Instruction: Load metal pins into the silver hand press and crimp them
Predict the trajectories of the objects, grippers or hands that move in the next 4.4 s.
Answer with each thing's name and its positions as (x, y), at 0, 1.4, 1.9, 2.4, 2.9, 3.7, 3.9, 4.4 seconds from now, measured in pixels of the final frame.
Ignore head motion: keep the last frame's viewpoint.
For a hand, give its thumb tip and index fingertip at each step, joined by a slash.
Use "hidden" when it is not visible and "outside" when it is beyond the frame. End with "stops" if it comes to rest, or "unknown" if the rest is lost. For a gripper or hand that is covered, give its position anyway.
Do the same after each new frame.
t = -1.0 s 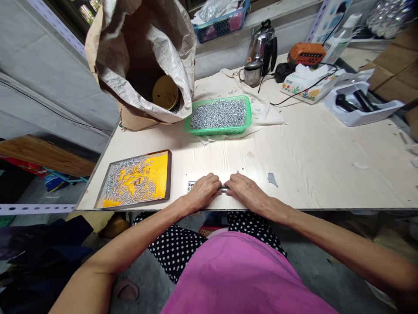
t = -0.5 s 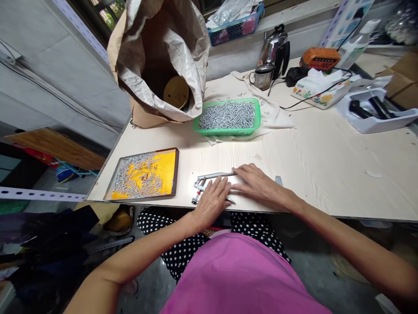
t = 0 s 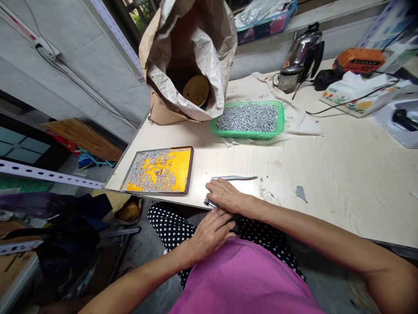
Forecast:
left hand: (234, 234)/(237, 225) (175, 173)/(178, 176) (219, 193)/(215, 196) (221, 195)/(213, 200) (221, 196)/(212, 202) (222, 200)/(212, 206) stops
right hand: (212, 200)/(213, 201) (240, 196)/(239, 198) (245, 192)/(242, 194) (245, 191)/(242, 193) (246, 192)/(241, 193) (242, 170)/(237, 172) (236, 165)/(234, 169) (234, 175)/(237, 172)

